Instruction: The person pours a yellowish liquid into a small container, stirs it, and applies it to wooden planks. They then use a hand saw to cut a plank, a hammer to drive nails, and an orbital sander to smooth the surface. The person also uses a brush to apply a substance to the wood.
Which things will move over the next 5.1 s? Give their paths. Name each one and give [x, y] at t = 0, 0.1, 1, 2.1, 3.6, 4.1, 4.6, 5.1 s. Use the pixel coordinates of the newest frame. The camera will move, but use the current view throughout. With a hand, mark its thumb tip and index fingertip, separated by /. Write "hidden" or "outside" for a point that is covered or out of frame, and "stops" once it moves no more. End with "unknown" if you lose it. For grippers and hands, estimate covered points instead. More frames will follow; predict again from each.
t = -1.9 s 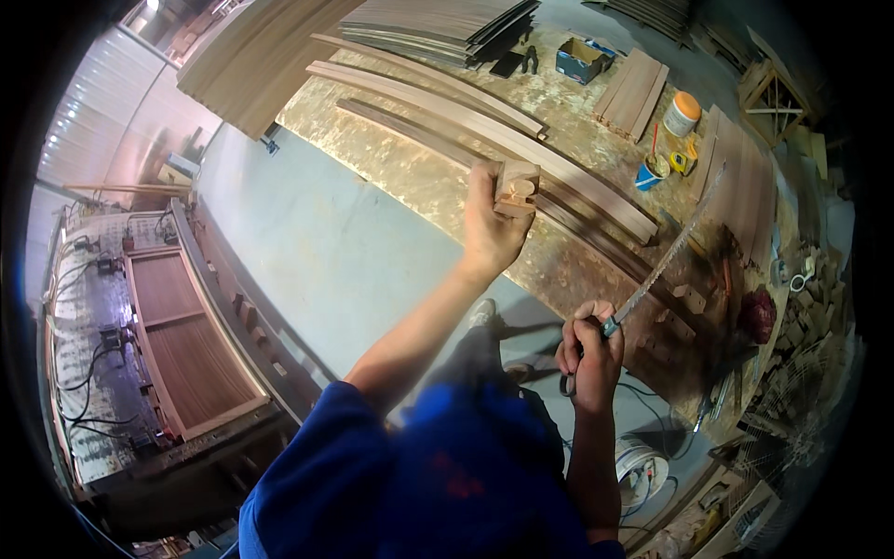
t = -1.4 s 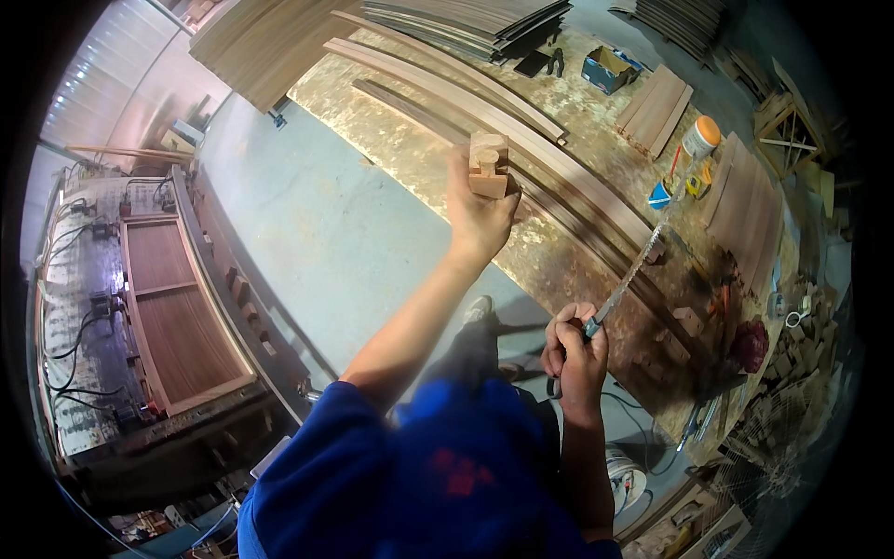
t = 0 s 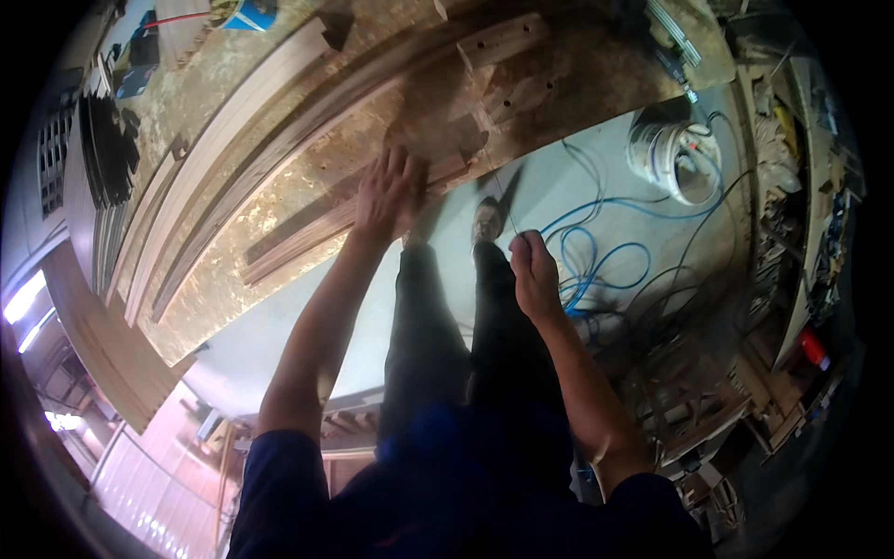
grooved wooden rail with tenon ends: [349, 215] [350, 211] [352, 209] [353, 211] [351, 198] [336, 206] [233, 345] [223, 405]
narrow hand saw: [507, 210] [499, 201] [488, 207] [488, 196] [486, 203] [573, 272] [337, 216] [161, 411]
left hand: [435, 181]/[419, 163] [439, 184]/[418, 158] [428, 183]/[420, 161] [440, 186]/[419, 156] [443, 190]/[423, 160] [376, 207]/[361, 181] [138, 340]/[144, 314] [204, 365]/[204, 347]
right hand: [518, 237]/[514, 249] [503, 225]/[501, 235] [497, 234]/[498, 243] [499, 224]/[501, 238] [495, 240]/[495, 249] [554, 317]/[555, 328] [381, 354]/[371, 331] [252, 467]/[242, 461]

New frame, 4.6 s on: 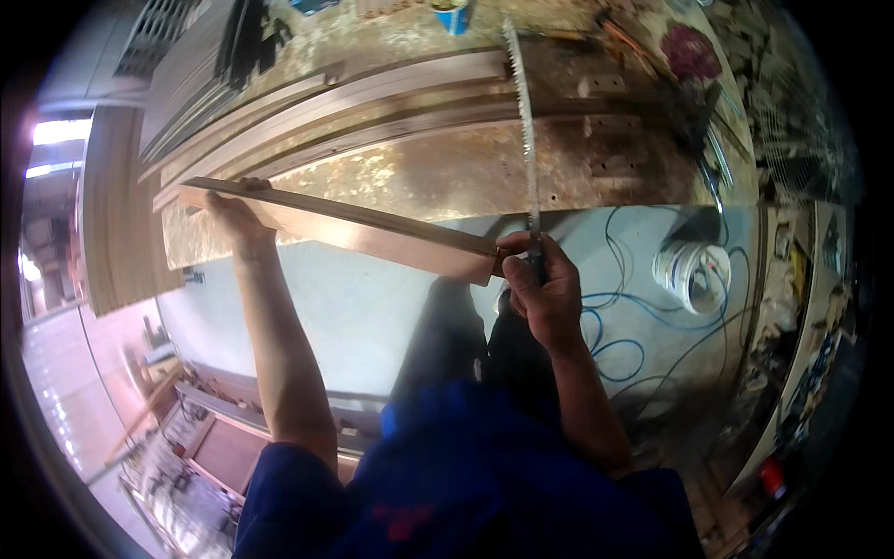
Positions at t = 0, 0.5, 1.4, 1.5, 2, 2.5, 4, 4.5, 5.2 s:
grooved wooden rail with tenon ends: [342, 228] [301, 270] [300, 280] [307, 266] [447, 205] stops
narrow hand saw: [529, 161] [363, 169] [311, 177] [378, 265] [553, 154] [544, 220] [536, 223] [537, 232] [534, 221]
left hand: [207, 192]/[232, 174] [274, 243]/[290, 226] [285, 246]/[295, 240] [288, 249]/[310, 231] [468, 231]/[467, 240] [509, 216]/[508, 187] stops
right hand: [506, 262]/[502, 247] [345, 310]/[338, 299] [311, 335]/[311, 304] [333, 328]/[329, 296] [552, 195]/[555, 192] [554, 234]/[542, 247] [544, 244]/[540, 254] [546, 252]/[544, 264] [544, 245]/[541, 251]

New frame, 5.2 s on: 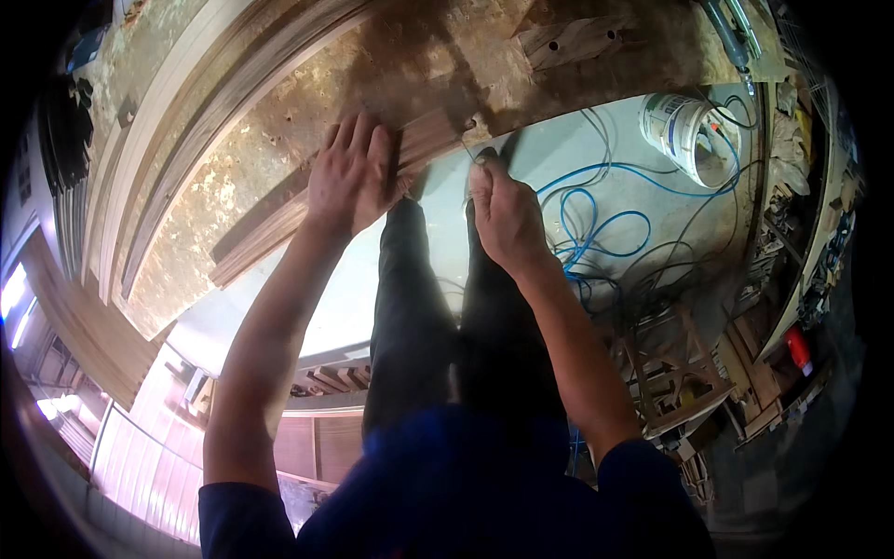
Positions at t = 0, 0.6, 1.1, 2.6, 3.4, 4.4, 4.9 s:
grooved wooden rail with tenon ends: [319, 200] [315, 197] [314, 203] [322, 190] [344, 165] [304, 166] [304, 166]
narrow hand saw: [464, 148] [466, 155] [494, 205] outside stops
chisel with yellow wooden handle: hidden hidden hidden outside hidden [222, 345] [239, 274]
claw hammer with orange handle: hidden hidden hidden outside hidden hidden [243, 90]
left hand: [415, 168]/[389, 130] [416, 167]/[389, 131] [415, 167]/[387, 131] [230, 224]/[250, 223] [264, 192]/[277, 218] [191, 368]/[198, 356] [209, 293]/[215, 281]
right hand: [486, 193]/[486, 197] [482, 192]/[486, 201] [506, 237]/[507, 242] unknown

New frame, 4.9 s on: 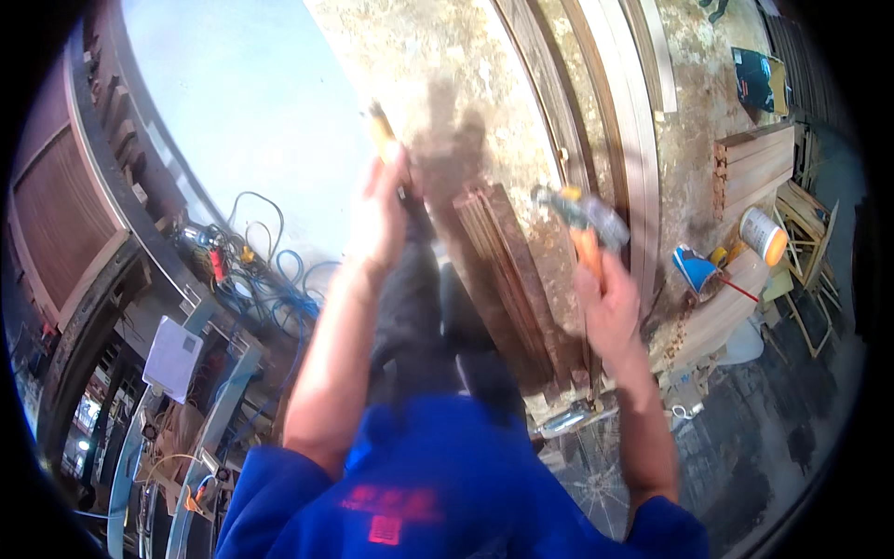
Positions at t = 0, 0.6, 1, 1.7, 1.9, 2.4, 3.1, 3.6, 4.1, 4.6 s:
grooved wooden rail with tenon ends: [511, 279] [511, 279] [511, 279] [511, 279] [511, 279] [511, 279] [490, 248] [495, 258] stops
chisel with yellow wooden handle: [394, 161] [427, 106] [410, 104] [441, 112] [435, 110] [446, 121] [431, 127] [439, 168] [390, 143] [408, 117]
claw hammer with orange handle: [587, 249] [549, 13] [497, 9] [404, 38] [416, 38] [439, 40] [521, 253] [515, 267] stops
left hand: [396, 145]/[414, 160] [417, 72]/[440, 99] [423, 63]/[416, 107] [466, 89]/[437, 116] [457, 87]/[431, 114] [466, 100]/[445, 118] [450, 93]/[439, 120] [438, 173]/[434, 175] [416, 138]/[409, 153] [431, 79]/[418, 118]
right hand: [579, 267]/[584, 253] [547, 45]/[549, 29] outside/[516, 16] [452, 10]/outside [493, 10]/[512, 10] [514, 9]/[519, 18] [482, 267]/[504, 278] [484, 255]/[500, 273] stops

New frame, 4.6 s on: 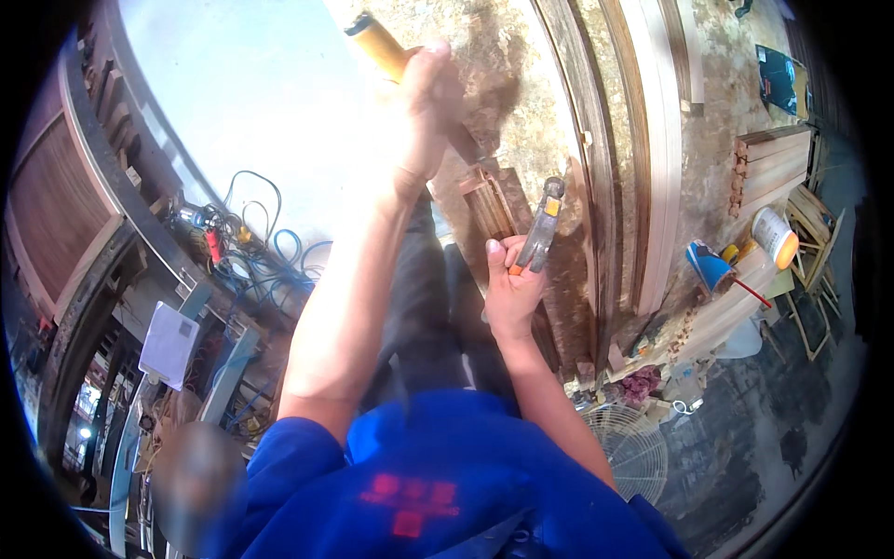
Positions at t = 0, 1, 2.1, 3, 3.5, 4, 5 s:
grooved wooden rail with tenon ends: [503, 245] [500, 272] [514, 266] [520, 267] [543, 331] [625, 349] [514, 268]
chisel with yellow wooden handle: [416, 89] [436, 92] [521, 173] [271, 158] [513, 329] [733, 335] [489, 189]
claw hammer with orange handle: [524, 260] [589, 152] [556, 246] [531, 255] [518, 403] [497, 433] [513, 420]
left hand: [445, 46]/[429, 90] [458, 54]/[462, 80] [559, 187]/[557, 177] [299, 151]/[281, 160] [511, 333]/[545, 323] [676, 331]/[690, 311] [520, 207]/[462, 186]
right hand: [494, 241]/[510, 263] [561, 171]/[565, 177] [535, 236]/[524, 262] [515, 238]/[505, 261] [508, 406]/[503, 404] [496, 426]/[486, 430] [508, 416]/[501, 420]

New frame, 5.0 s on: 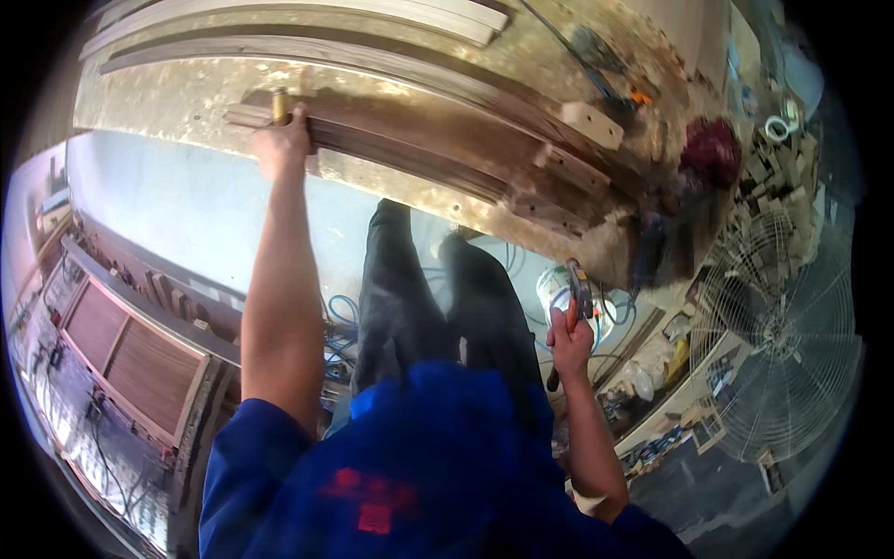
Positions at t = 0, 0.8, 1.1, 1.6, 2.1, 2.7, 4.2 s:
grooved wooden rail with tenon ends: [370, 147] [309, 129] stops
chisel with yellow wooden handle: [284, 123] [177, 124] [182, 119] [182, 117] [181, 116] [169, 144] [192, 108]
claw hammer with orange handle: [571, 316] [175, 40] [145, 72] [138, 102] hidden hidden [138, 99]
left hand: [307, 109]/[280, 139] [172, 102]/[176, 125] [179, 96]/[181, 119] [179, 93]/[180, 115] [180, 95]/[183, 108] [166, 119]/[171, 136] [191, 89]/[201, 92]
right hand: [556, 312]/[556, 325] [174, 51]/[194, 40] [139, 73]/[160, 56] [131, 96]/[154, 73] [129, 89]/[145, 69] [106, 100]/[116, 92] [142, 86]/[150, 78]

